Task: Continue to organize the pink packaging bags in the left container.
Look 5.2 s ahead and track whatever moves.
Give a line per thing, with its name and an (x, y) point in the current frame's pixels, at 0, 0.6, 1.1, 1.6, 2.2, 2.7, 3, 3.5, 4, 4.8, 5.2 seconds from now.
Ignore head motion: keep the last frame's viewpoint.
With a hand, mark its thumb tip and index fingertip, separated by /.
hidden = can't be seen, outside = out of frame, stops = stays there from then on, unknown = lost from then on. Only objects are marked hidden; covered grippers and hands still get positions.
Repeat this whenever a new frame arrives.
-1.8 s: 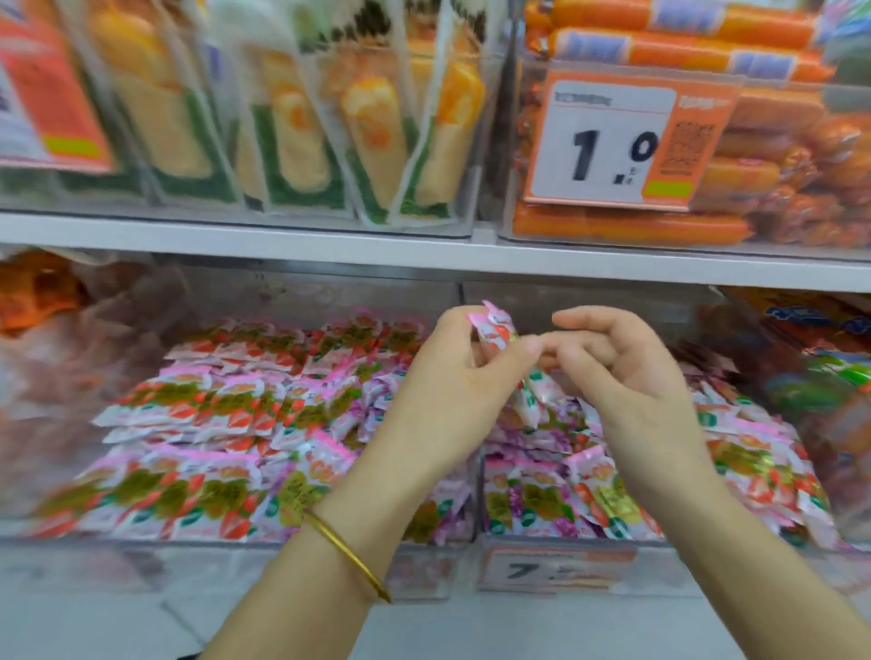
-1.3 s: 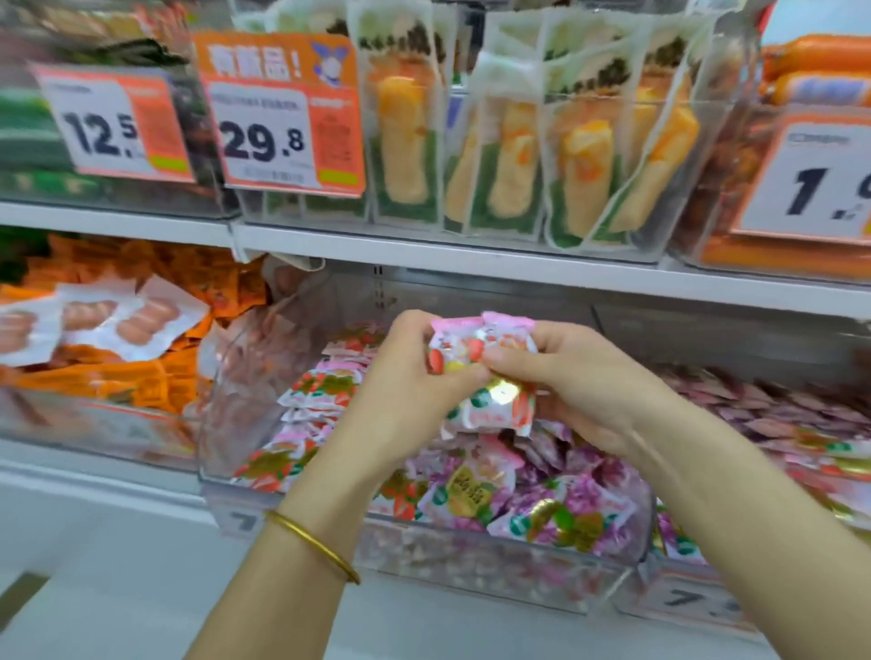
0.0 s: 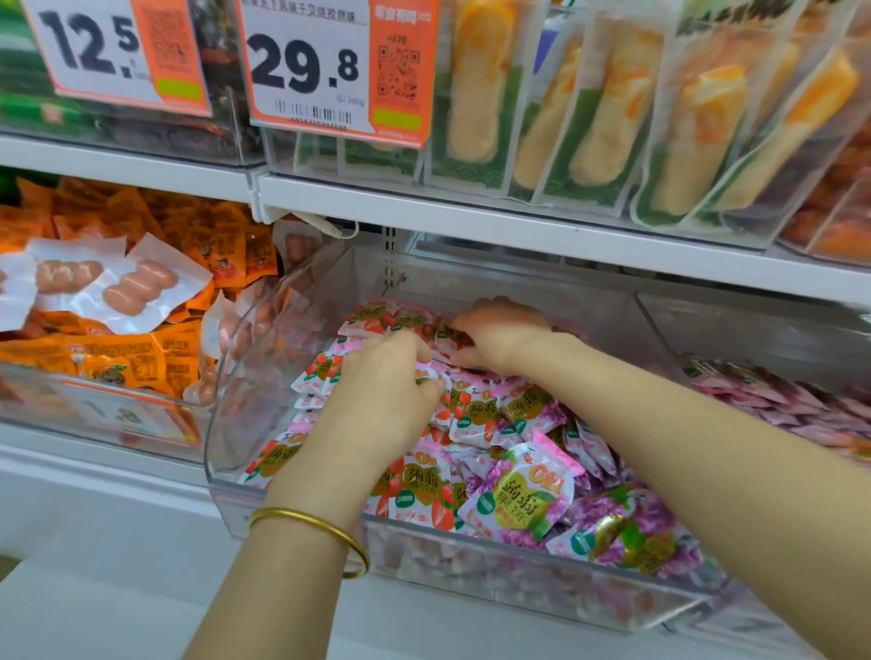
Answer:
pink grape jelly pouch: (525, 403) (538, 404) (595, 342) (789, 397) (733, 447) (677, 446) hidden hidden hidden hidden hidden
pink grape jelly pouch: hidden hidden hidden hidden hidden hidden (642, 418) (625, 423) (704, 353) (701, 364) (731, 384)
pink grape jelly pouch: hidden hidden hidden hidden hidden hidden (664, 406) (635, 419) (706, 378) (731, 401) (793, 454)
left hand: (437, 367)/(429, 338) (479, 382)/(470, 353) (500, 365)/(494, 344) (713, 365)/(727, 342) (731, 390)/(745, 374) (681, 352)/(702, 337) (573, 331)/(587, 321) (571, 341)/(585, 331) (692, 384)/(701, 346) (663, 338)/(667, 362) (727, 362)/(734, 381)
right hand: (448, 349)/(450, 322) (528, 412)/(529, 368) (584, 344)/(596, 297) (763, 392)/(761, 366) (715, 430)/(765, 418) (669, 411)/(711, 412) (712, 369)/(723, 371) (625, 410)/(611, 387) (732, 364)/(720, 352) (726, 407)/(751, 406) (729, 426)/(738, 385)

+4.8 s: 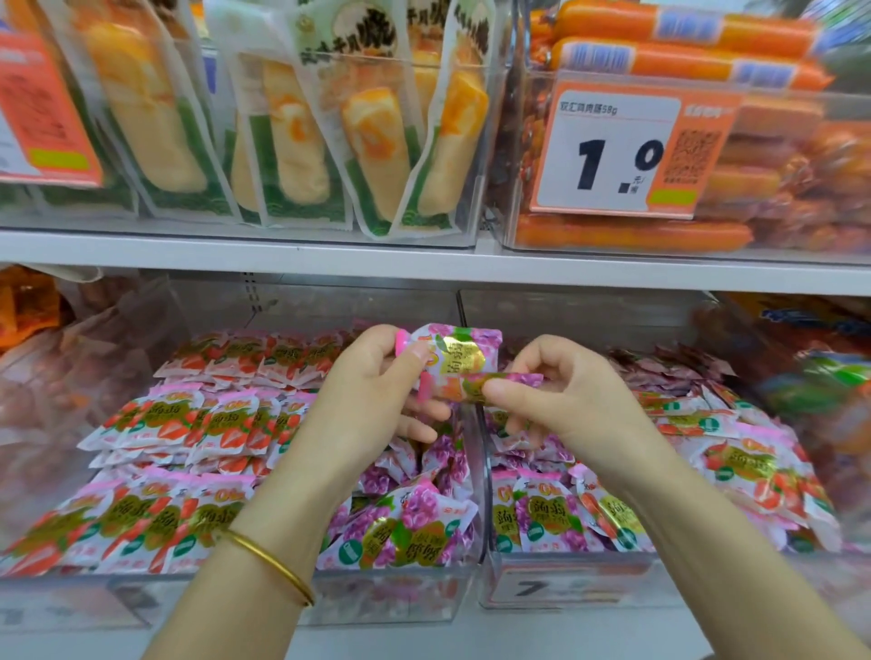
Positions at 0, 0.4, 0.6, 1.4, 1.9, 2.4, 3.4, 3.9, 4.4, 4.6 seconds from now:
pink grape jelly pouch: (456, 357) (478, 371) (552, 357) (549, 401) hidden hidden hidden hidden hidden hidden
pink grape jelly pouch: (479, 386) (524, 427) (587, 399) (556, 411) (539, 414) stops
pink grape jelly pouch: hidden hidden hidden hidden hidden hidden (547, 392) (556, 493) (558, 508) (548, 507)
pink strawberry jelly pouch: (612, 513) (612, 513) (612, 513) (612, 513) (612, 513) (612, 513) (612, 513) (612, 513) (631, 502) (638, 498)
left hand: (421, 338)/(433, 359) (469, 352)/(481, 368) (444, 344)/(460, 338) (457, 356)/(474, 351) (428, 344)/(447, 337) (378, 356)/(390, 359) (515, 375)/(503, 339) (483, 387)/(495, 358) (495, 385)/(506, 358) (502, 384)/(516, 355)
right hand: (479, 393)/(509, 387) (484, 409)/(489, 370) (557, 369)/(580, 371) (545, 371)/(580, 392) (495, 440)/(480, 394) (509, 371)/(492, 351) (552, 371)/(538, 346) (516, 471)/(541, 445) (533, 493)/(520, 462) (507, 514)/(494, 469)

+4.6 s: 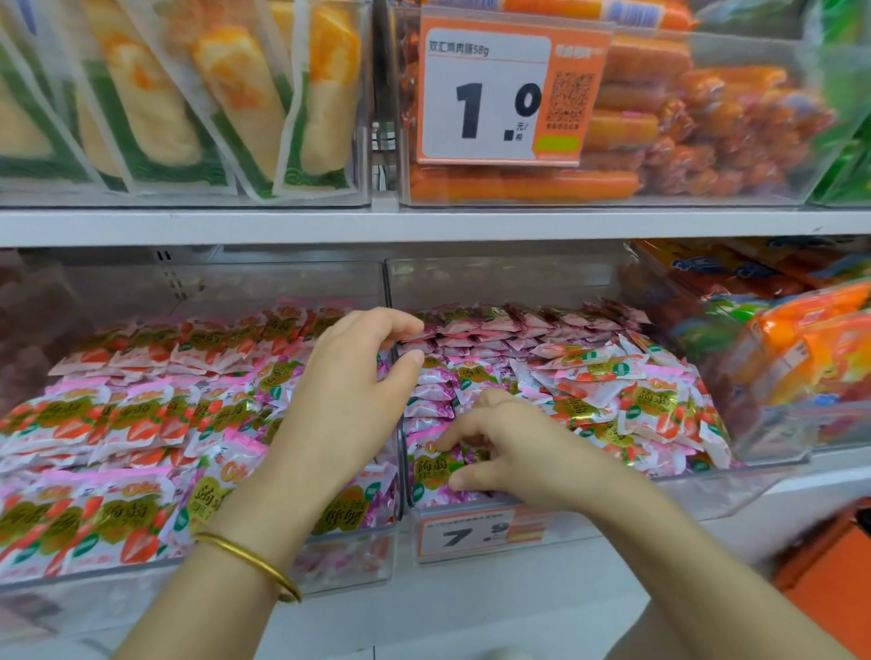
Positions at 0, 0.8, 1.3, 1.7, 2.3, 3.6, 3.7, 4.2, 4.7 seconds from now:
pink grape jelly pouch: (470, 460) (503, 459) (503, 459) (503, 459) (503, 459) hidden hidden hidden hidden
pink strawberry jelly pouch: (562, 440) (583, 423) (540, 440) (559, 427) (515, 356) (260, 379) (227, 377) (201, 408) (224, 411)
left hand: (415, 345)/(429, 316) (443, 344)/(458, 320) (445, 346)/(463, 320) (440, 345)/(456, 320) (487, 351)/(486, 318) (99, 411)/(119, 380) (105, 424)/(127, 395) (110, 431)/(146, 412) (182, 410)/(227, 389)
right hand: (435, 473)/(424, 432) (551, 398)/(572, 371) (511, 420)/(519, 383) (534, 404)/(564, 384) (514, 336)/(534, 325) (221, 367)/(253, 347) (189, 363)/(223, 342) (201, 391)/(198, 384) (270, 390)/(305, 370)

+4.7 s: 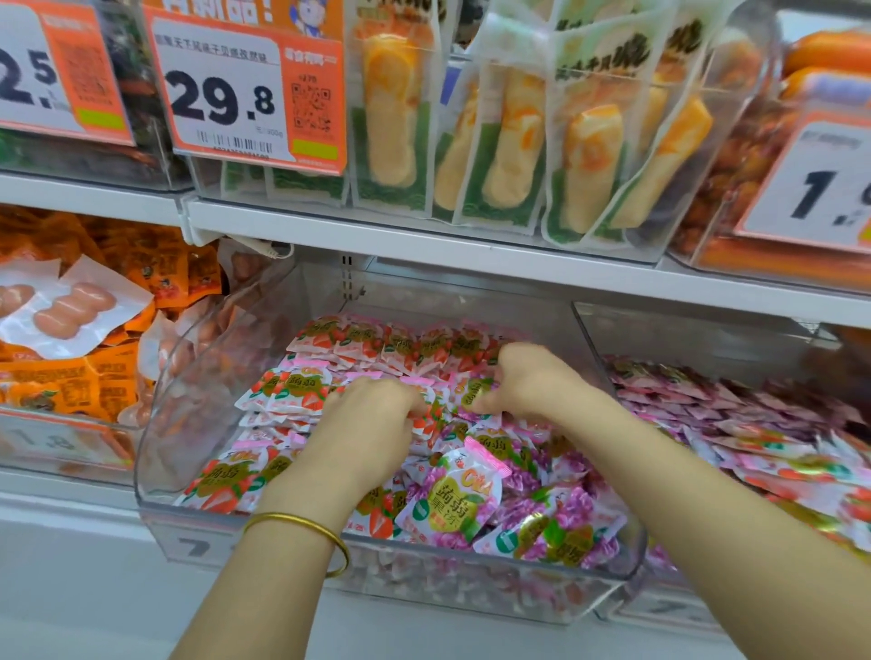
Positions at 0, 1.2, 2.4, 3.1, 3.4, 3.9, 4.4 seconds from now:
pink grape jelly pouch: (474, 393) (695, 442) (710, 515) (719, 543) stops
pink grape jelly pouch: hidden (734, 411) (686, 493) (726, 495) (697, 526) (715, 538) (715, 538)
left hand: (400, 406)/(429, 395) (639, 401)/(635, 383) (662, 384)/(683, 366) (668, 395)/(689, 378) (673, 399)/(694, 383) (707, 407)/(728, 394) (749, 485)/(714, 465)
right hand: (467, 405)/(506, 394) (700, 415)/(695, 407) (638, 475)/(689, 482) (679, 462)/(688, 447) (667, 497)/(698, 494) (709, 480)/(724, 493) (721, 554)/(702, 506)

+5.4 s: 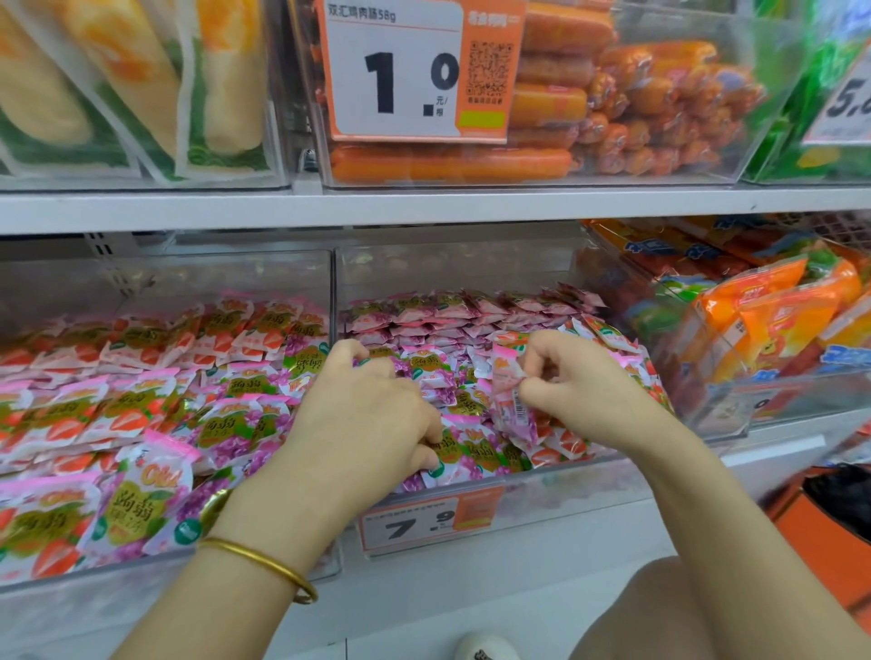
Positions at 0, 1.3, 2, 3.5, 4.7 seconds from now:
pink strawberry jelly pouch: (514, 395) (519, 367) (508, 371) (452, 348) (173, 375)
pink strawberry jelly pouch: hidden (522, 345) (543, 351) (489, 335) (170, 353)
left hand: (458, 437)/(451, 412) (424, 405)/(437, 394) (489, 346)/(503, 316) (454, 362)/(460, 329) outside/(23, 386)
right hand: (520, 385)/(534, 384) (540, 372)/(530, 358) (564, 318)/(543, 340) (500, 313)/(508, 321) (143, 344)/(144, 337)

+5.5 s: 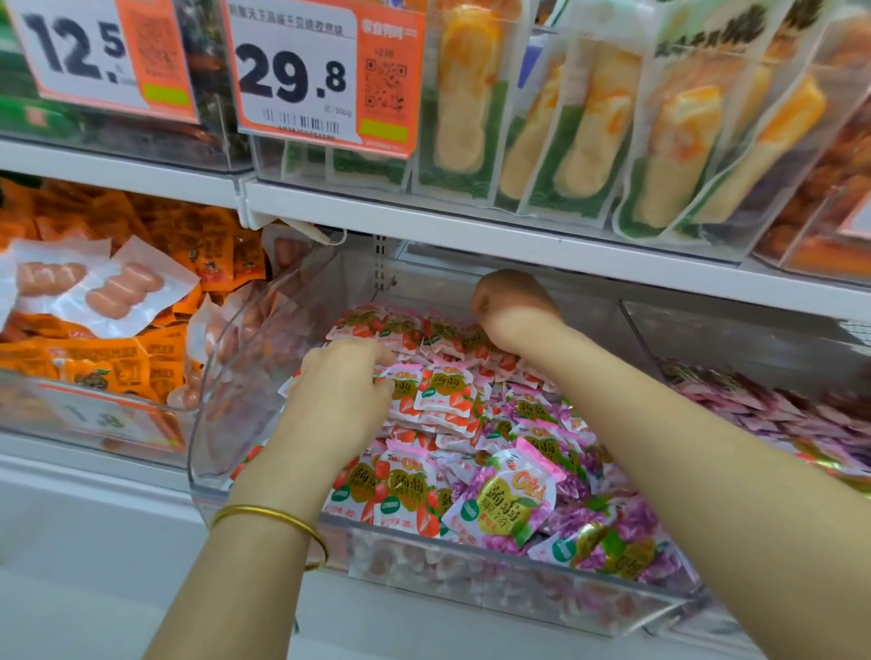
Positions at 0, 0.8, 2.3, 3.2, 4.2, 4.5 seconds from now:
pink grape jelly pouch: (531, 411) (536, 435) (773, 370) (727, 445) (742, 451) (742, 451)
left hand: (381, 372)/(388, 348) (452, 365)/(464, 347) (543, 355)/(556, 342) (694, 394)/(690, 384) (732, 403)/(730, 394) (730, 406)/(732, 400)
right hand: (496, 314)/(485, 322) (545, 464)/(514, 410) (767, 353)/(788, 338) (704, 398)/(751, 378) (773, 489)/(741, 467) (861, 445)/(803, 417)

